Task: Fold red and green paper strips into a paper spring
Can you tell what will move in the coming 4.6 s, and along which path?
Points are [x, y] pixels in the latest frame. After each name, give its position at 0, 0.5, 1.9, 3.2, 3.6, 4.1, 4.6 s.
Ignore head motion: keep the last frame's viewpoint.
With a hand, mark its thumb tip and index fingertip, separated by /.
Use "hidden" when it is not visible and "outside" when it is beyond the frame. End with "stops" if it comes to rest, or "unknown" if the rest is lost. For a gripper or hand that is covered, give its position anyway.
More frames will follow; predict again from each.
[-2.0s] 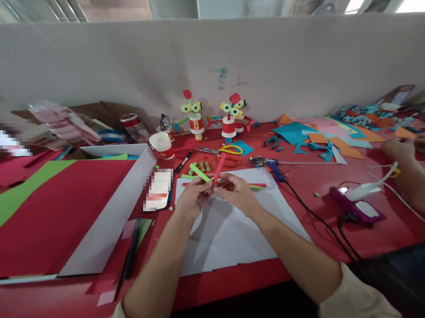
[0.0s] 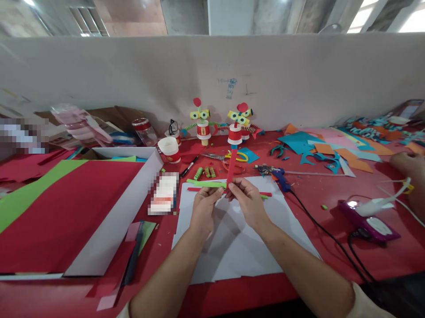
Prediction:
red and green paper strips folded into a spring: [228, 185] [226, 188] [227, 189] [221, 188] [218, 188] [221, 189] [223, 186]
right hand: [229, 184]/[229, 185] [227, 186]/[228, 187] [225, 189]/[230, 189] [224, 188]/[224, 194] [219, 194]/[220, 186] [222, 191]/[220, 186] [223, 192]/[217, 187]

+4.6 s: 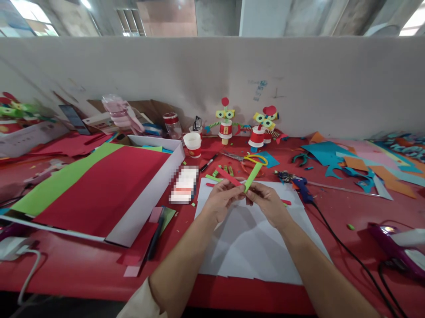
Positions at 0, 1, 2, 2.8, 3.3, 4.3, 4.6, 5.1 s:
red and green paper strips folded into a spring: [244, 187] [245, 188] [239, 187] [247, 188] [246, 189] [243, 186] [243, 187] [233, 180]
left hand: [246, 188]/[244, 181] [245, 188]/[244, 188] [243, 186]/[238, 186] [246, 192]/[245, 189] [246, 190]/[241, 188] [246, 189]/[244, 184] [247, 190]/[246, 185] [237, 181]/[233, 183]
right hand: [245, 192]/[238, 187] [245, 191]/[244, 195] [241, 193]/[244, 185] [247, 189]/[245, 188] [245, 191]/[243, 189] [245, 189]/[243, 190] [246, 191]/[245, 191] [244, 193]/[248, 184]

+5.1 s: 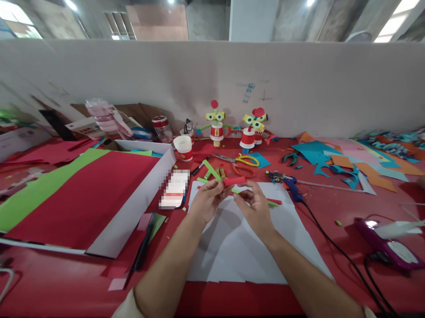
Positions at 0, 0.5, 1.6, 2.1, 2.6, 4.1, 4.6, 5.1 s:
red and green paper strips folded into a spring: [222, 182] [228, 189] [231, 199] [230, 192] [230, 190] [226, 187] [229, 186] [230, 185]
left hand: [227, 183]/[223, 185] [231, 191]/[230, 191] [237, 207]/[237, 202] [235, 192]/[232, 195] [235, 190]/[232, 193] [228, 188]/[224, 188] stops
right hand: [234, 195]/[238, 186] [231, 199]/[230, 190] [236, 203]/[231, 199] [234, 195]/[232, 190] [232, 195]/[230, 192] [227, 190]/[227, 188] [229, 187]/[229, 186] [231, 185]/[231, 185]

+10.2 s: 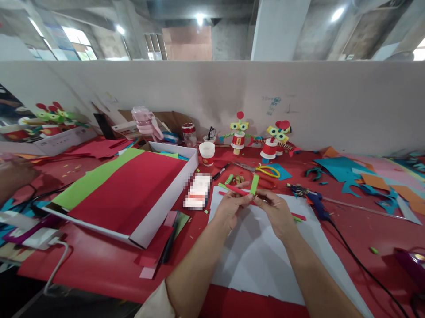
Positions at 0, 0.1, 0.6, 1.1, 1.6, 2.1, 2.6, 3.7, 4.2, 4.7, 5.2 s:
left hand: [255, 196]/[250, 185] [255, 195]/[251, 189] [257, 194]/[254, 194] [256, 194]/[254, 192] [254, 194]/[253, 193] [252, 191]/[249, 190] [254, 193]/[251, 195] [256, 193]/[255, 197] [256, 197]/[254, 196] [256, 196]/[250, 194] [254, 193]/[247, 189]

